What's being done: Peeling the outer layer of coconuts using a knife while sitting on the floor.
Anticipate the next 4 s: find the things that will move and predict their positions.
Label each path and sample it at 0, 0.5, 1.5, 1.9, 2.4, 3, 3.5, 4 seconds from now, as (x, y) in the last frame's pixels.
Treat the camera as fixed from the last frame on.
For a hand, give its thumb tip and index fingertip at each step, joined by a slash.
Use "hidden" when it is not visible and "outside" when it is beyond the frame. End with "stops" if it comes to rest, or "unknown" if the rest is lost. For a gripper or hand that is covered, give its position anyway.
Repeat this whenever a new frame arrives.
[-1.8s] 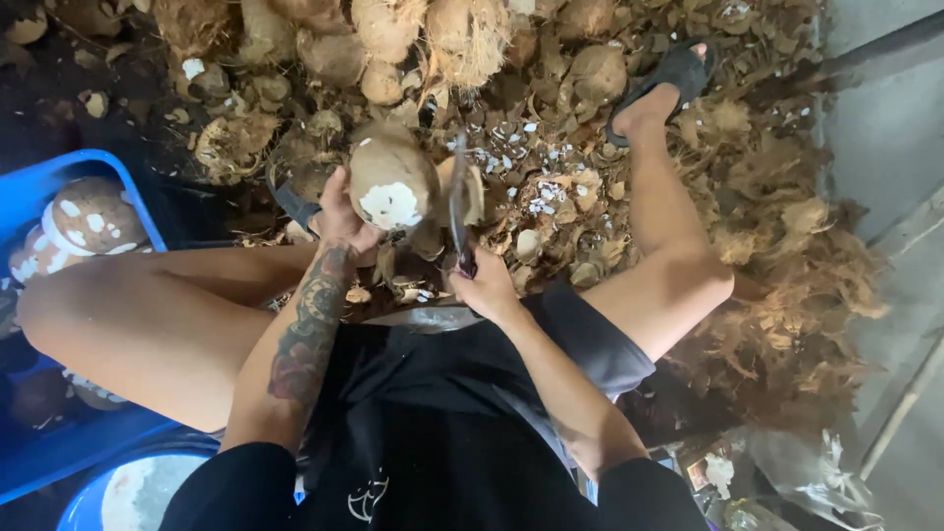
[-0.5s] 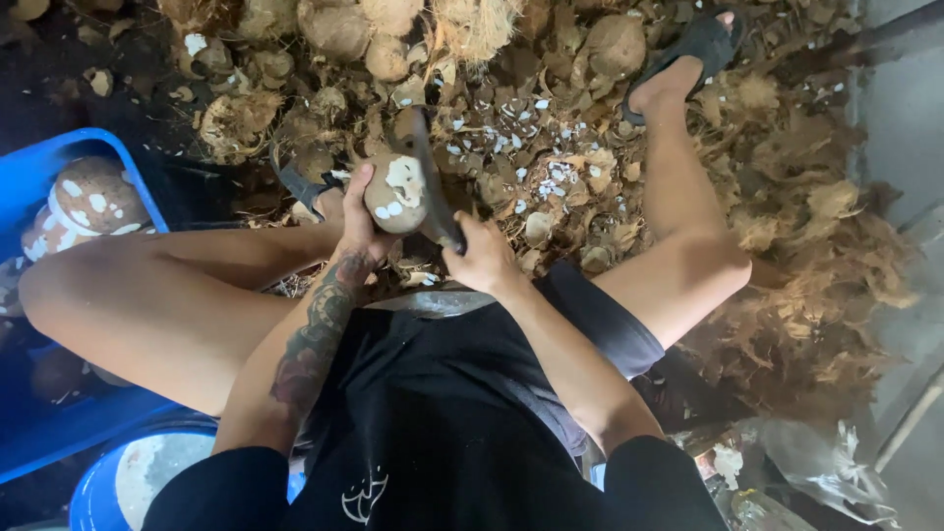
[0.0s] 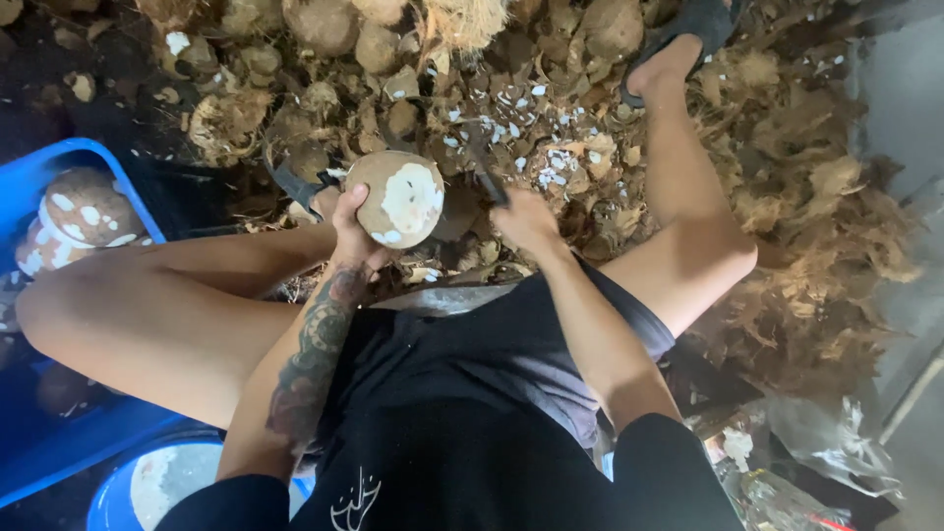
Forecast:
shelled coconut with white patches: (395, 199) (395, 195) (403, 180) (409, 193) (402, 193) (411, 198) (409, 198) (403, 189)
curved knife: (488, 174) (473, 195) (437, 222) (414, 217) (415, 258) (435, 187) (415, 240) (409, 245)
left hand: (357, 182)/(394, 174) (358, 165)/(385, 161) (369, 153)/(392, 153) (395, 168)/(392, 159) (364, 157)/(398, 160) (373, 162)/(407, 170) (367, 164)/(404, 168) (369, 152)/(398, 153)
right hand: (493, 219)/(496, 216) (468, 247)/(470, 245) (468, 260)/(468, 235) (454, 257)/(451, 236) (459, 274)/(457, 249) (456, 246)/(460, 230) (459, 251)/(460, 236) (447, 255)/(448, 238)

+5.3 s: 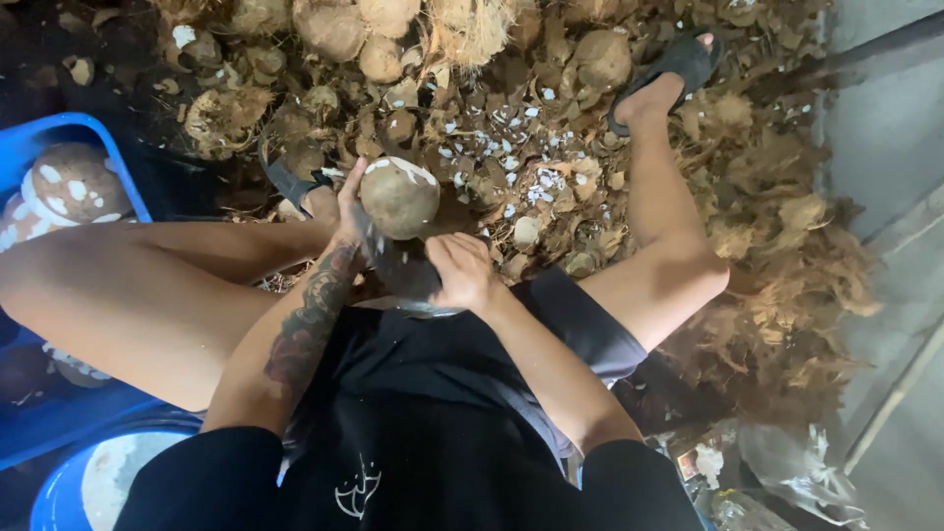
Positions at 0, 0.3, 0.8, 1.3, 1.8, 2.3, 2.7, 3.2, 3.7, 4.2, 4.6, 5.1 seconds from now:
shelled coconut with white patches: (400, 198) (388, 197) (377, 183) (413, 197) (256, 113) outside outside outside stops
curved knife: (398, 264) (456, 184) (489, 220) (489, 168) (438, 229) stops
hairy brown coconut: hidden hidden hidden hidden hidden hidden hidden hidden (392, 90) (431, 30) (448, 61) (410, 223)
left hand: (362, 155)/(396, 161) (337, 148)/(400, 158) (325, 144)/(378, 144) (383, 152)/(407, 164) (129, 62)/(239, 12) outside outside outside outside/(38, 3) (297, 172)/(314, 172) (297, 147)/(297, 132) (409, 254)/(402, 164)
right hand: (429, 274)/(435, 257) (454, 242)/(461, 234) (470, 228)/(477, 224) (486, 198)/(493, 187) (353, 133)/(364, 56) outside outside outside (400, 26)/(407, 10) (418, 80)/(468, 63) (448, 81)/(467, 81) (450, 182)/(447, 224)

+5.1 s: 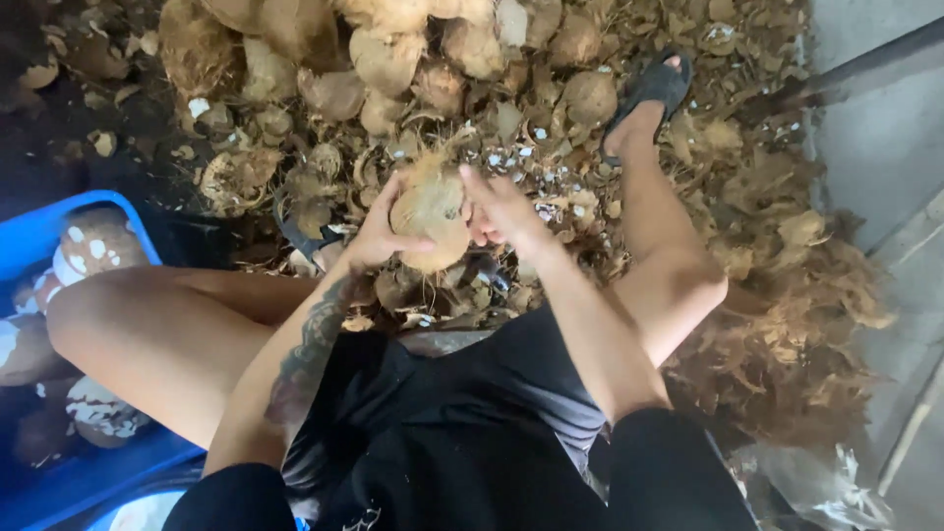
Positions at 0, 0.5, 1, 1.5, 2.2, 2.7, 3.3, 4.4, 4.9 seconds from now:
hairy brown coconut: (432, 221) (436, 249) (435, 274) (427, 278) (425, 211) (435, 253) (415, 278) (443, 294) (386, 234)
left hand: (434, 248)/(420, 170) (449, 273)/(431, 212) (429, 299)/(425, 236) (423, 263)/(425, 236) (434, 232)/(403, 172) (460, 266)/(436, 211) (396, 290)/(410, 243) (452, 289)/(437, 241) (333, 220)/(369, 205)
right hand: (466, 174)/(466, 215) (449, 208)/(455, 217) (540, 192)/(521, 197) (435, 244)/(451, 224) (433, 206)/(446, 164) (467, 173)/(479, 161) (764, 104)/(808, 85) (436, 232)/(435, 224) (522, 205)/(549, 194)

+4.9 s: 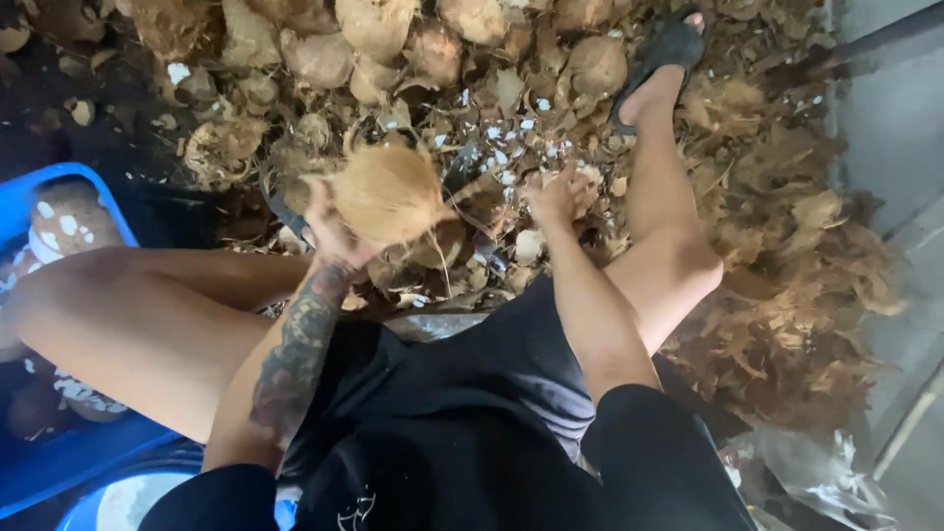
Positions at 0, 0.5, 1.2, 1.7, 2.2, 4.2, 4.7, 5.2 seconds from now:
curved knife: (462, 184) (480, 203) (668, 272) (567, 260) (453, 234) (404, 244) (415, 293) (392, 267)
hairy brown coconut: (388, 193) (355, 163) (360, 191) (364, 188) (368, 185) (365, 187) (361, 175) (361, 188)
left hand: (331, 174)/(371, 161) (288, 140)/(333, 127) (317, 182)/(346, 174) (321, 175)/(348, 166) (328, 174)/(355, 165) (342, 180)/(336, 168) (317, 173)/(349, 161) (318, 172)/(355, 170)
right hand: (533, 174)/(562, 165) (482, 257)/(492, 251) (468, 290)/(473, 288) (452, 327)/(456, 333) (433, 338)/(441, 345) (427, 304)/(434, 306) (421, 411)/(429, 420) (428, 324)/(441, 323)

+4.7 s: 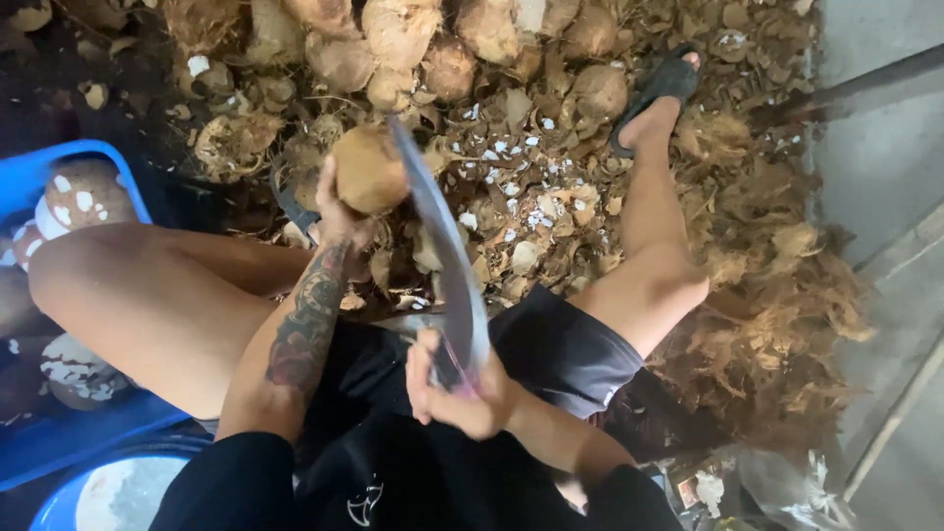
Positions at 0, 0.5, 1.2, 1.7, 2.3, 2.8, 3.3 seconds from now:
curved knife: (447, 265) (398, 257) (436, 234) (450, 224) (428, 249) (478, 236) (652, 361)
hairy brown coconut: (370, 168) (367, 182) (370, 181) (371, 174) (381, 199) (393, 194) (386, 197)
left hand: (328, 162)/(359, 154) (328, 162)/(363, 164) (329, 159)/(364, 158) (324, 155)/(362, 155) (343, 177)/(371, 171) (339, 179)/(377, 139) (331, 174)/(378, 178)
right hand: (421, 393)/(428, 401) (423, 319)/(435, 319) (449, 307)/(446, 316) (450, 316)/(455, 323) (441, 319)/(448, 326) (443, 316)/(441, 311) (477, 362)/(485, 363)

